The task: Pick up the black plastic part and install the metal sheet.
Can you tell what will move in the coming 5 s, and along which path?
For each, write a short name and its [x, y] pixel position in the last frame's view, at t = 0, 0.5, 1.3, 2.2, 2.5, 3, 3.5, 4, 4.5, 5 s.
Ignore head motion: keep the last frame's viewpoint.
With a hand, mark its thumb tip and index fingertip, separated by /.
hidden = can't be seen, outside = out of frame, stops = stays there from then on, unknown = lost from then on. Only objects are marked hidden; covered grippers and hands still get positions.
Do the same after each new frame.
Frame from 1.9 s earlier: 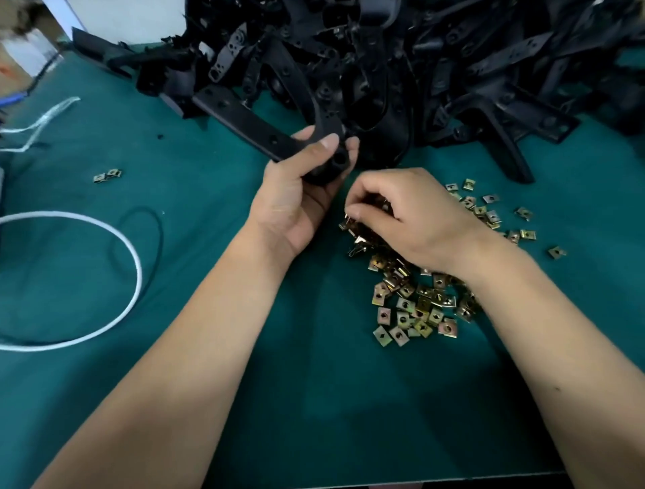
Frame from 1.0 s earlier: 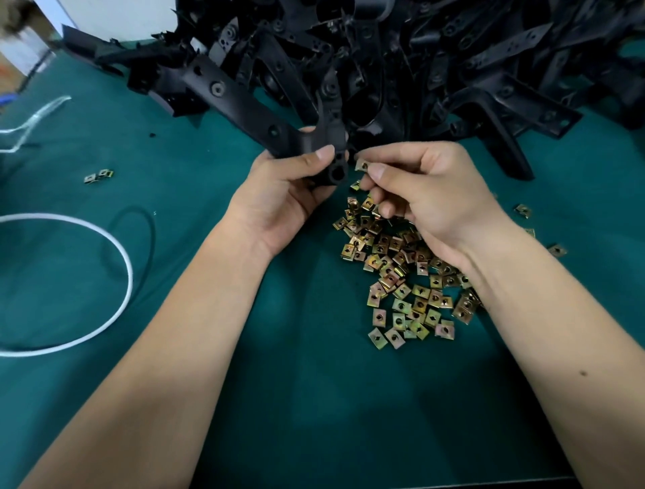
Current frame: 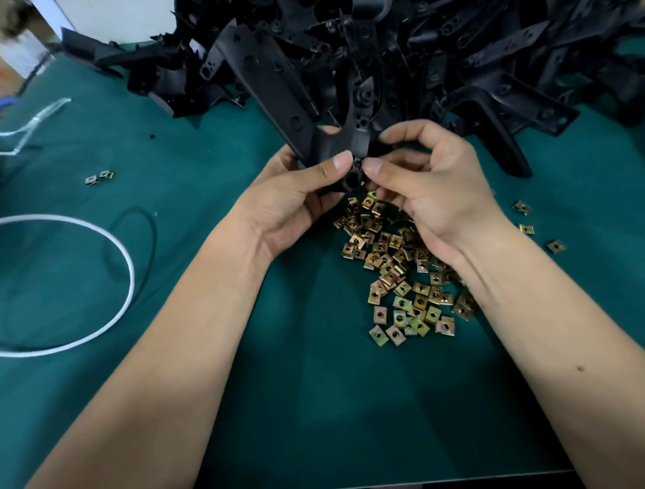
black plastic bracket: [307, 137] [315, 141] [262, 143] [289, 150] [277, 147] [280, 147] [290, 148] [299, 152] [299, 153] [310, 160]
brass metal clip: [359, 163] [360, 164] [326, 138] [348, 166] [331, 174] [329, 169] [341, 181] [350, 194] [346, 188] [358, 200]
brass metal clip: hidden hidden hidden [379, 146] [397, 141] [373, 163] [365, 149] [372, 144] [365, 152] [362, 158]
left hand: [347, 164]/[342, 140] [353, 167]/[354, 150] [321, 137]/[311, 131] [341, 163]/[332, 144] [323, 134]/[335, 139] [322, 139]/[319, 138] [338, 148]/[325, 148] [346, 160]/[334, 156] [343, 154]/[331, 155] [357, 162]/[343, 165]
right hand: [366, 167]/[380, 145] [366, 163]/[382, 144] [333, 221]/[357, 211] [377, 160]/[379, 148] [384, 158]/[401, 153] [367, 176]/[386, 175] [365, 160]/[368, 148] [371, 156]/[373, 149] [369, 158]/[371, 150] [368, 160]/[379, 127]

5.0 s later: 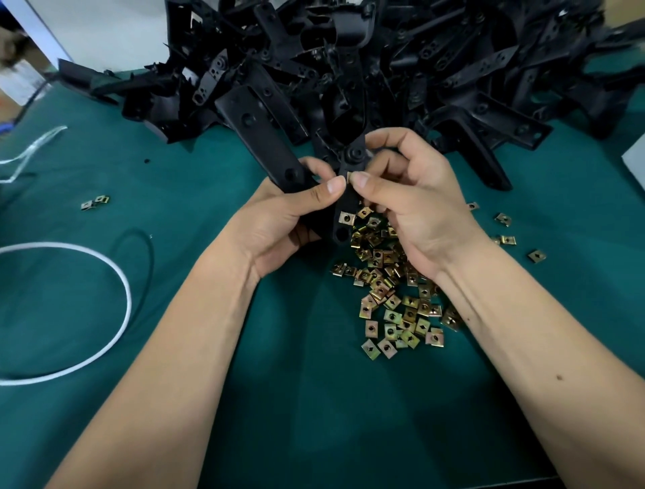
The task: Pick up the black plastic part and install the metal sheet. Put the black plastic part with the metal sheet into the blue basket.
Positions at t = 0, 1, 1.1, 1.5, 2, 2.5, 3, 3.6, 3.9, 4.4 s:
black plastic bracket: [299, 181] outside outside outside hidden hidden hidden hidden hidden hidden
black plastic bracket: [370, 140] [370, 140] [370, 140] [370, 140] [370, 140] [370, 140] [357, 140] [258, 64] [249, 150] [251, 170]
left hand: [344, 182]/[331, 186] outside outside outside outside [243, 168]/[217, 154] [217, 166]/[201, 158] [258, 148]/[278, 136] [285, 156]/[280, 136] [297, 173]/[271, 147]
right hand: [355, 180]/[364, 149] outside outside outside outside [349, 206]/[348, 200] [293, 170]/[282, 148] [223, 153]/[206, 156] [295, 109]/[271, 54] [320, 220]/[320, 198]

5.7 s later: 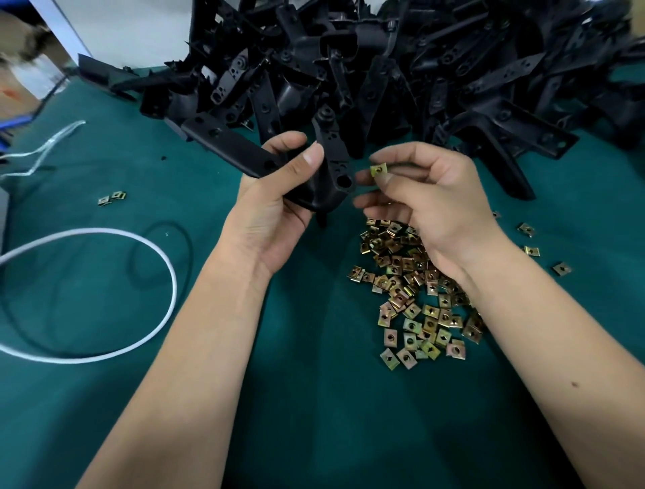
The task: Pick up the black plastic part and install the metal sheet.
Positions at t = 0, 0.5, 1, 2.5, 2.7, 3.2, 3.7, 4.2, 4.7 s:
black plastic bracket: [274, 167] [263, 165] [252, 166] [276, 167] [291, 164] [286, 166] [286, 166] [286, 170] [292, 167]
brass metal clip: [379, 170] [374, 214] hidden hidden hidden hidden hidden hidden hidden
brass metal clip: hidden hidden hidden [378, 183] [363, 175] [367, 167] [375, 176] [363, 176] [359, 184]
left hand: [319, 158]/[307, 144] [308, 148]/[299, 145] [295, 143]/[283, 142] [324, 173]/[302, 149] [337, 179]/[321, 149] [335, 178]/[320, 150] [336, 179]/[319, 152] [336, 179]/[320, 154] [338, 184]/[320, 159]
right hand: [377, 180]/[373, 166] [373, 199]/[366, 177] [339, 291]/[346, 268] [376, 182]/[390, 187] [364, 176]/[380, 177] [369, 180]/[366, 163] [368, 189]/[367, 176] [368, 183]/[363, 174] [365, 190]/[361, 183]

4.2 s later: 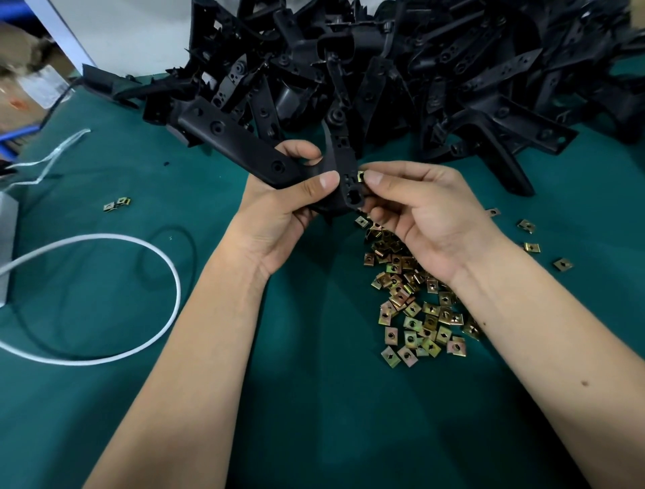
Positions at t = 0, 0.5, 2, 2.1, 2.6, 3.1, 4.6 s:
black plastic bracket: [285, 172] [291, 170] [265, 167] [263, 168] [260, 167] [260, 167] [287, 180]
brass metal clip: [361, 176] [357, 185] [325, 161] [325, 161] [322, 160] [323, 158] [346, 206]
left hand: [334, 181]/[318, 156] [336, 185]/[318, 162] [308, 168]/[287, 158] [307, 167]/[288, 157] [305, 165]/[284, 155] [304, 165]/[284, 155] [331, 185]/[317, 179]
right hand: [366, 184]/[361, 175] [363, 191]/[359, 184] [339, 243]/[355, 228] [341, 240]/[353, 236] [356, 192]/[362, 196] [369, 179]/[359, 189] [365, 176]/[369, 175]

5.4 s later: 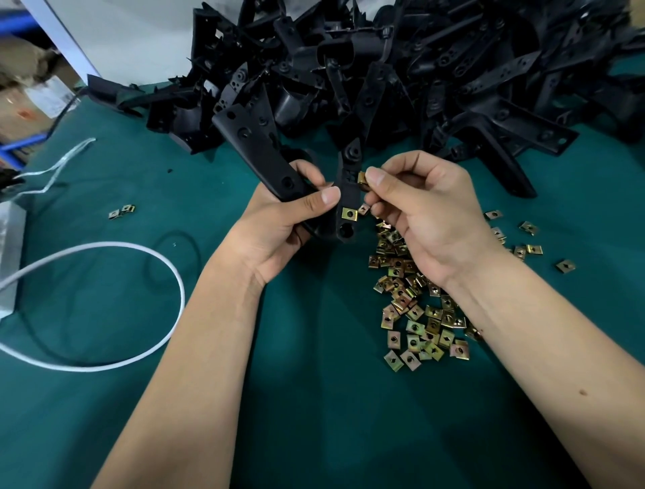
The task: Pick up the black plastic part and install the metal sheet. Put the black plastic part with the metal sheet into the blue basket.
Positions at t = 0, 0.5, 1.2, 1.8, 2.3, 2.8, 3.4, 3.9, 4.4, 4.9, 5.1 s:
black plastic bracket: [292, 188] [295, 189] [307, 194] outside outside hidden hidden hidden hidden hidden hidden
black plastic bracket: hidden hidden hidden hidden hidden hidden hidden [274, 153] [278, 184] [285, 216] [291, 229]
brass metal clip: [349, 214] [351, 215] [367, 217] outside hidden hidden hidden hidden hidden hidden hidden
brass metal clip: hidden hidden hidden hidden hidden hidden hidden hidden hidden [384, 317] [370, 286]
left hand: [335, 195]/[319, 185] [337, 195]/[321, 186] [354, 198]/[334, 200] outside outside outside [377, 155]/[375, 152] [213, 190]/[216, 189] [239, 148]/[261, 157] [281, 160]/[314, 169] [291, 169]/[325, 176]
right hand: [368, 179]/[382, 175] [368, 179]/[386, 174] [372, 174]/[379, 165] outside outside outside [445, 231]/[440, 232] [291, 184]/[290, 140] [305, 200]/[313, 181] [378, 337]/[365, 312] [366, 292]/[368, 283]

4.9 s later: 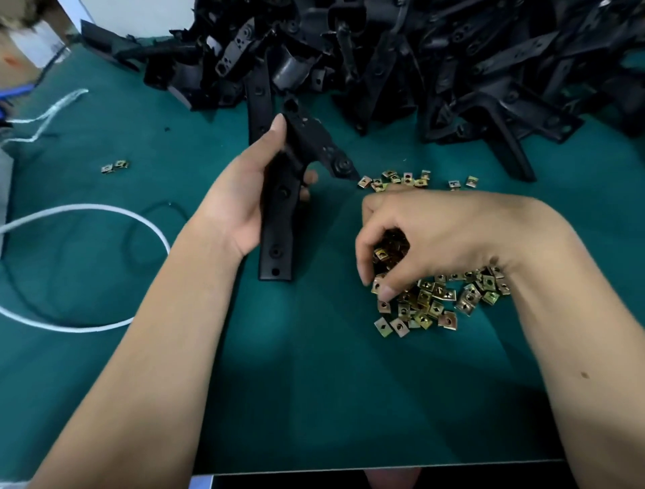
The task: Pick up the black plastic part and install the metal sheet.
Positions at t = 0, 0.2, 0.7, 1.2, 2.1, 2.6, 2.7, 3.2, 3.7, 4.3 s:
black plastic bracket: [285, 181] [291, 194] [295, 200] [293, 200] [297, 215] [300, 219] [303, 221] [308, 224] [272, 197] [281, 213]
brass metal clip: [378, 285] [366, 256] [357, 160] [355, 164] [351, 158] [355, 163] [357, 164] [352, 160] [292, 133] [312, 146]
left hand: [285, 121]/[318, 135] [296, 130]/[330, 142] [312, 141]/[328, 148] [317, 142]/[330, 150] [336, 168]/[334, 169] [346, 172]/[342, 171] [346, 173]/[346, 171] [347, 168]/[344, 171] [294, 135]/[286, 148] [332, 190]/[317, 160]
right hand: [371, 304]/[360, 279] [362, 262]/[364, 252] [355, 170]/[348, 157] [358, 168]/[359, 162] [359, 164]/[356, 155] [356, 167]/[356, 161] [358, 166]/[361, 161] [356, 158]/[354, 167] [350, 183]/[354, 191] [354, 165]/[344, 171]

